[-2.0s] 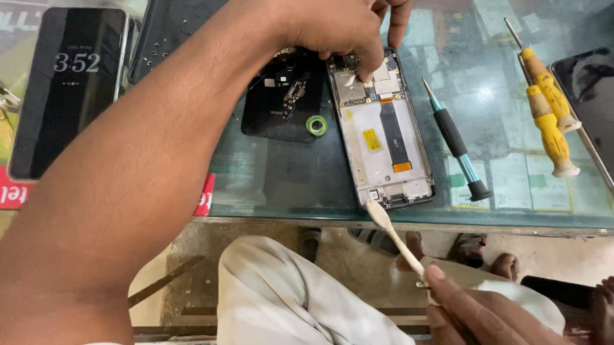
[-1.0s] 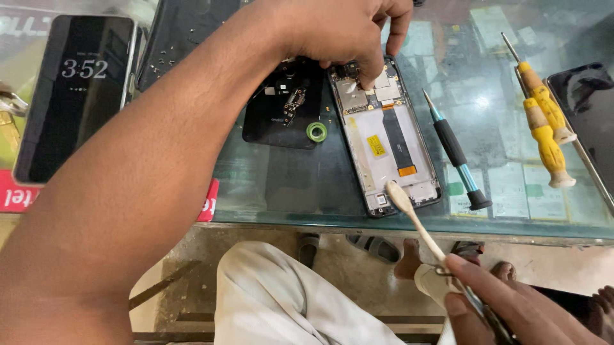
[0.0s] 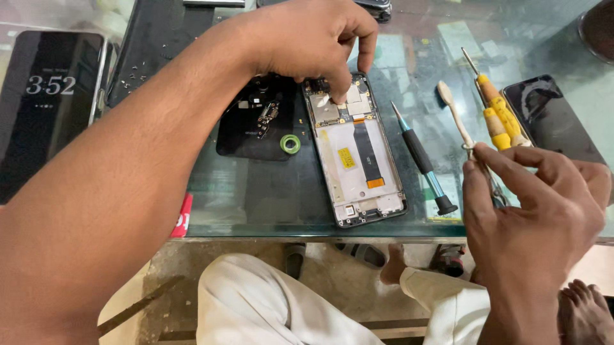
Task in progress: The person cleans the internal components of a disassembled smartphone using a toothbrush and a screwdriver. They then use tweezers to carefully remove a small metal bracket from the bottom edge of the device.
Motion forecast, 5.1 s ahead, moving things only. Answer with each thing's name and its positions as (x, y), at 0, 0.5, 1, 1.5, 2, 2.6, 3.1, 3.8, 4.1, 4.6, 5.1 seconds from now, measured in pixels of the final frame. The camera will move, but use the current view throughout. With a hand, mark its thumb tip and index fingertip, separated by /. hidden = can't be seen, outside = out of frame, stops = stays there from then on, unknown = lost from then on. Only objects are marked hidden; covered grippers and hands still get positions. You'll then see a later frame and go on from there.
white toothbrush with blue bristles: (469, 146) (444, 78) stops
teal and black screwdriver: (420, 157) (420, 157) (422, 145) (383, 131) (356, 134) (372, 119) (433, 129) (449, 109) (453, 109) (454, 109) (505, 93)
opened smartphone with exposed circuit board: (354, 149) (354, 149) (354, 149) (354, 149) (354, 149) (354, 149) (350, 119) (361, 122) (361, 122) (363, 119) (401, 85)
left hand: (336, 99)/(358, 67) (335, 110)/(357, 78) (342, 109)/(363, 77) (350, 102)/(372, 73) (340, 96)/(362, 66) (344, 93)/(363, 60) (313, 103)/(377, 49) (319, 121)/(382, 59) (317, 124)/(384, 59) (326, 114)/(391, 53) (366, 72)/(412, 3)
right hand: (479, 167)/(493, 153) (425, 204)/(442, 171) (426, 161)/(415, 120) (386, 136)/(379, 112) (365, 134)/(351, 114) (372, 122)/(358, 103) (397, 117)/(418, 136) (406, 108)/(421, 132) (406, 107)/(421, 134) (406, 108)/(427, 131) (439, 103)/(462, 108)

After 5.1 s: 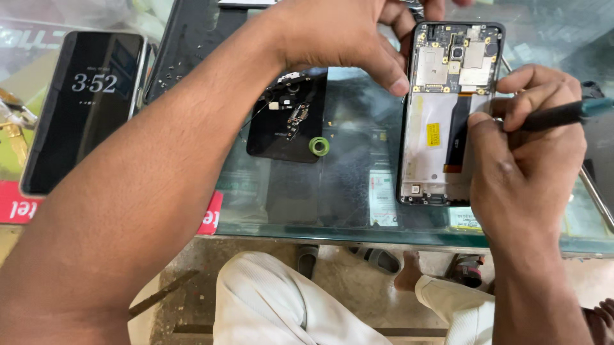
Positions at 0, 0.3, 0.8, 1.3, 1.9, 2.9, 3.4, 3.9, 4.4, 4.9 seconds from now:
teal and black screwdriver: (558, 115) (578, 123) (580, 124) (584, 125) (601, 125) (554, 124) (500, 151) (521, 164) (443, 184) (459, 139)
opened smartphone with exposed circuit board: (449, 115) (463, 114) (463, 114) (467, 111) (471, 113) (446, 133) (429, 152) (421, 156) stops
left hand: (402, 90)/(455, 18) (401, 93)/(429, 18) (404, 98)/(424, 34) (402, 98)/(416, 55) (399, 82)/(408, 78) (398, 61)/(415, 44) (406, 44)/(411, 27) (409, 89)/(417, 61) (406, 97)/(415, 71) (406, 74)/(415, 51)
right hand: (481, 123)/(509, 131) (495, 123)/(519, 139) (495, 122)/(520, 135) (497, 123)/(524, 140) (492, 124)/(535, 131) (480, 132)/(509, 143) (458, 149)/(484, 164) (461, 144)/(491, 171) (474, 200)/(468, 171) (475, 171)/(477, 162)

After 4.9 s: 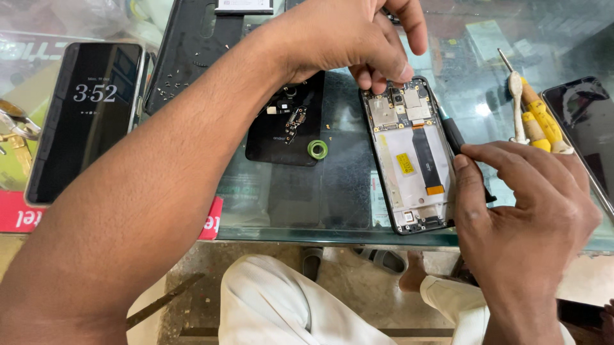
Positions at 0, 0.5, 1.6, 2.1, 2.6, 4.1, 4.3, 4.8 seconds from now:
white toothbrush with blue bristles: (520, 134) (520, 134) (500, 234) (485, 227) (506, 225) (488, 276) (482, 280) (482, 344)
opened smartphone with exposed circuit board: (412, 155) (412, 155) (412, 155) (412, 155) (418, 167) (398, 162) (407, 171) (407, 171)
tiny black phone part: hidden hidden hidden (405, 164) (386, 166) hidden hidden (448, 280)
left hand: (401, 73)/(410, 50) (411, 109)/(424, 82) (409, 146)/(436, 112) (403, 122)/(420, 119) (375, 159)/(384, 148) (352, 143)/(357, 132) (360, 144)/(375, 132) (435, 290)/(430, 254)
right hand: (472, 170)/(474, 160) (543, 206)/(565, 192) (523, 274)/(524, 231) (504, 252)/(508, 220) (542, 256)/(539, 226) (502, 292)/(476, 254) (496, 298)/(469, 263) outside/(464, 309)

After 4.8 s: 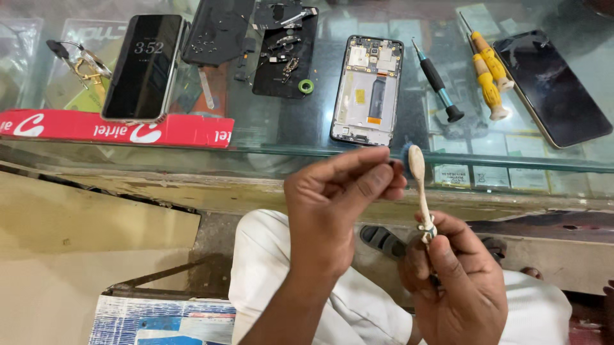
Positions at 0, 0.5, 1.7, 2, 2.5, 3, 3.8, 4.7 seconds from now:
white toothbrush with blue bristles: (427, 224) (445, 265) (458, 271) (449, 271) (444, 276) (428, 282) (434, 274) (427, 249)
tiny black phone part: (394, 165) (419, 212) (411, 214) (418, 219) (408, 214) (400, 210) hidden hidden
left hand: (384, 171)/(384, 150) (414, 216)/(353, 187) (406, 221)/(392, 208) (401, 224)/(392, 210) (393, 229)/(399, 208) (389, 219)/(334, 189) (388, 211)/(328, 179) (385, 183)/(331, 158)
right hand: (444, 241)/(424, 216) (462, 286)/(439, 260) (482, 286)/(452, 262) (472, 282)/(442, 260) (468, 285)/(436, 267) (455, 285)/(429, 270) (455, 287)/(441, 271) (449, 256)/(436, 243)

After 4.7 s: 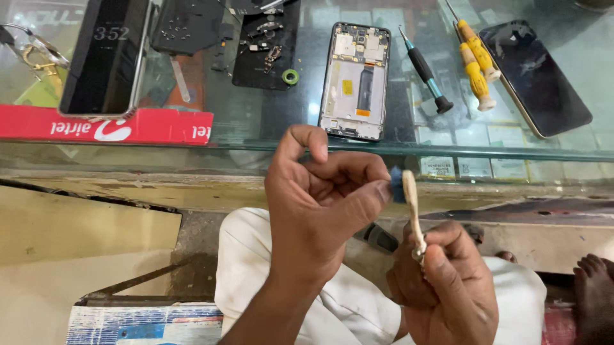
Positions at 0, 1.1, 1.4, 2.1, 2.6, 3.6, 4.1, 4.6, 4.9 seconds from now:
white toothbrush with blue bristles: (419, 245) (435, 242) (424, 240) (426, 247) (417, 251) (472, 98) (444, 71) stops
opened smartphone with exposed circuit board: (356, 81) (356, 81) (356, 81) (356, 81) (356, 81) (356, 81) (359, 90) (360, 96) (372, 118)
left hand: (379, 182)/(322, 157) (377, 184)/(356, 146) (388, 184)/(381, 162) (387, 202)/(376, 180) (371, 199)/(342, 158) (324, 153)/(340, 133) (327, 161)/(345, 139) (325, 161)/(344, 136) (318, 147)/(328, 124)
right hand: (441, 252)/(427, 240) (459, 251)/(436, 239) (449, 249)/(427, 236) (448, 251)/(425, 243) (441, 255)/(422, 245) (473, 119)/(488, 108) (411, 148)/(433, 128) (371, 154)/(375, 137) (400, 159)/(408, 153)

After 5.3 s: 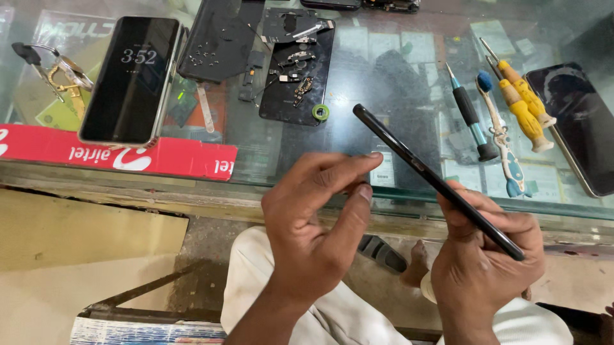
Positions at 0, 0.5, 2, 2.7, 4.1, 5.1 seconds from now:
opened smartphone with exposed circuit board: (436, 181) (442, 195) (410, 177) (422, 189) (431, 215) (448, 213)
left hand: (362, 189)/(372, 156) (399, 223)/(428, 184) (365, 178)/(361, 160) (354, 188)/(357, 167) (420, 218)/(412, 204) (421, 222)/(416, 204)
right hand: (458, 205)/(477, 218) (464, 217)/(477, 229) (438, 224)/(449, 244) (389, 289)/(422, 285) (429, 259)/(439, 211) (431, 259)/(462, 223)

